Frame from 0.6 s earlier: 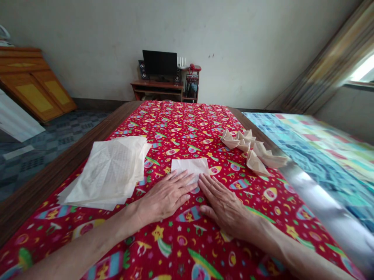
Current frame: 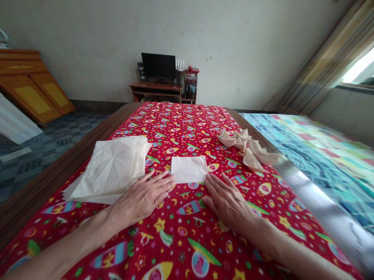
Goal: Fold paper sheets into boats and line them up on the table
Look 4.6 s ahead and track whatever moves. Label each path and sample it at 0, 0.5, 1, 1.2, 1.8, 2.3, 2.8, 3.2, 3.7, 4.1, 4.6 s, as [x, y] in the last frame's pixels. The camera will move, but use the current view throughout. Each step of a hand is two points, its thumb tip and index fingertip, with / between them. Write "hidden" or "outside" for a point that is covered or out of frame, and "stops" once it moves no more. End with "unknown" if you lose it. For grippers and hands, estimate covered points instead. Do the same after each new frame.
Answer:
left hand: [167, 194]/[178, 184] [175, 173]/[182, 160] [168, 178]/[182, 166] [175, 180]/[185, 178] [180, 183]/[181, 184] [178, 176]/[174, 182] [181, 177]/[185, 167] [191, 194]/[199, 179] [190, 193]/[196, 180] [182, 193]/[192, 181] [180, 194]/[189, 183]
right hand: [204, 197]/[203, 181] [187, 184]/[183, 182] [195, 182]/[187, 182] [201, 180]/[195, 181] [207, 182]/[205, 184] [203, 174]/[208, 181] [203, 173]/[208, 180] [204, 173]/[209, 180] [191, 204]/[187, 179] [200, 191]/[197, 170] [201, 198]/[195, 182]

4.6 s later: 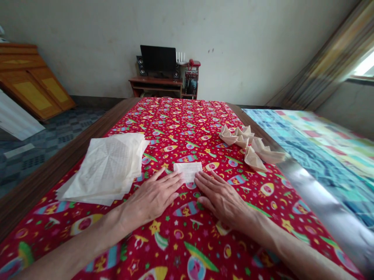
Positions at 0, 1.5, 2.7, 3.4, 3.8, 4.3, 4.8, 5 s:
left hand: [178, 194]/[187, 183] [183, 192]/[190, 186] [183, 182]/[178, 187] [182, 183]/[185, 170] [186, 194]/[194, 188] [183, 195]/[195, 187] [182, 192]/[181, 195] [183, 192]/[182, 197]
right hand: [199, 199]/[193, 181] [197, 187]/[199, 192] [201, 201]/[196, 193] [200, 199]/[197, 196] [200, 199]/[200, 200] [200, 204]/[196, 201] [204, 193]/[207, 196] [203, 202]/[207, 209]

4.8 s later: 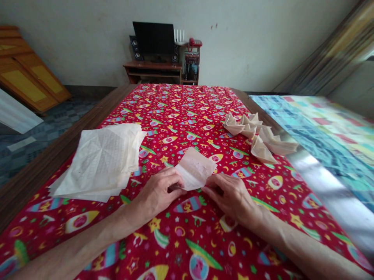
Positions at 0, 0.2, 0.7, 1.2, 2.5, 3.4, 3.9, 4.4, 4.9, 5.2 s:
white paper sheet being folded: [194, 169] [195, 170] [196, 167] [195, 168] [195, 168] [194, 167] [194, 167] [193, 166] [193, 176] [192, 177]
left hand: [183, 187]/[182, 190] [184, 187]/[183, 192] [183, 178]/[179, 183] [184, 178]/[179, 183] [183, 181]/[191, 180] [171, 194]/[183, 184] [177, 194]/[191, 184] [181, 189]/[190, 183] [173, 185]/[188, 179] [169, 194]/[188, 183]
right hand: [206, 188]/[210, 191] [205, 198]/[210, 204] [212, 202]/[202, 187] [211, 203]/[200, 189] [211, 200]/[202, 190] [209, 198]/[202, 191] [209, 198]/[203, 194] [216, 169]/[205, 163] [199, 205]/[195, 201] [204, 205]/[194, 201]

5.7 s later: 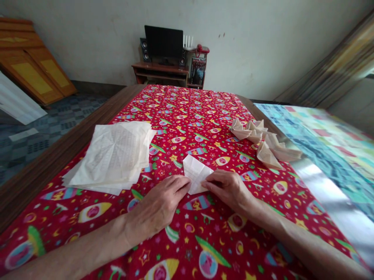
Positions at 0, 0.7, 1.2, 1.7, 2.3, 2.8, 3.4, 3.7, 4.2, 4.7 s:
left hand: [178, 195]/[196, 186] [178, 196]/[198, 187] [180, 197]/[198, 188] [181, 198]/[197, 189] [183, 200]/[191, 194] [183, 198]/[193, 193] [175, 188]/[192, 194] [191, 171]/[203, 160] [190, 173]/[202, 156] [191, 175]/[204, 157]
right hand: [203, 183]/[205, 187] [202, 178]/[207, 183] [202, 177]/[208, 183] [201, 177]/[208, 182] [205, 186]/[201, 186] [215, 205]/[204, 191] [219, 197]/[211, 192] [209, 183]/[214, 183] [212, 183]/[216, 175] [212, 183]/[215, 178]

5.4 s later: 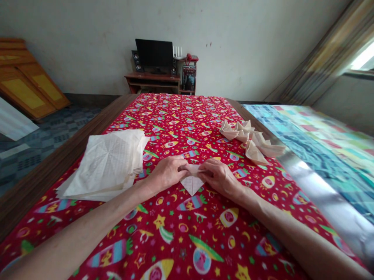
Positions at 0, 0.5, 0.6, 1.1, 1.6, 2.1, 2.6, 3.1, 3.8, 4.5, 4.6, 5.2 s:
left hand: [188, 172]/[186, 173] [182, 176]/[184, 177] [179, 178]/[184, 178] [194, 201]/[200, 180] [186, 199]/[192, 180] [177, 176]/[180, 169] [183, 177]/[186, 154] [185, 170]/[190, 148] [181, 180]/[184, 181] [180, 171]/[176, 177] stops
right hand: [200, 173]/[201, 174] [206, 180]/[200, 180] [206, 183]/[201, 182] [202, 205]/[195, 182] [209, 203]/[203, 180] [215, 189]/[209, 179] [207, 175]/[208, 163] [207, 172]/[207, 169] [210, 178]/[208, 181] [212, 172]/[217, 179] stops

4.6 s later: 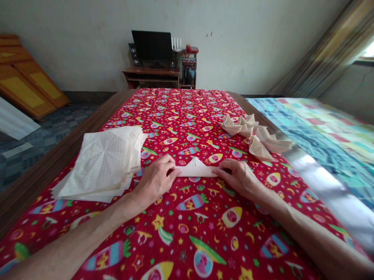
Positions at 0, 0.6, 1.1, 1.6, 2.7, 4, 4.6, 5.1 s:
left hand: [180, 168]/[175, 174] [180, 169]/[176, 172] [201, 193]/[207, 175] [202, 196]/[206, 176] [177, 170]/[184, 162] [190, 176]/[200, 168] [191, 191]/[197, 175] [177, 185]/[182, 172]
right hand: [214, 170]/[221, 177] [215, 171]/[221, 176] [215, 171]/[220, 175] [207, 187]/[199, 175] [202, 178]/[205, 174] [203, 170]/[206, 173] [204, 170]/[207, 173] [209, 170]/[210, 167]

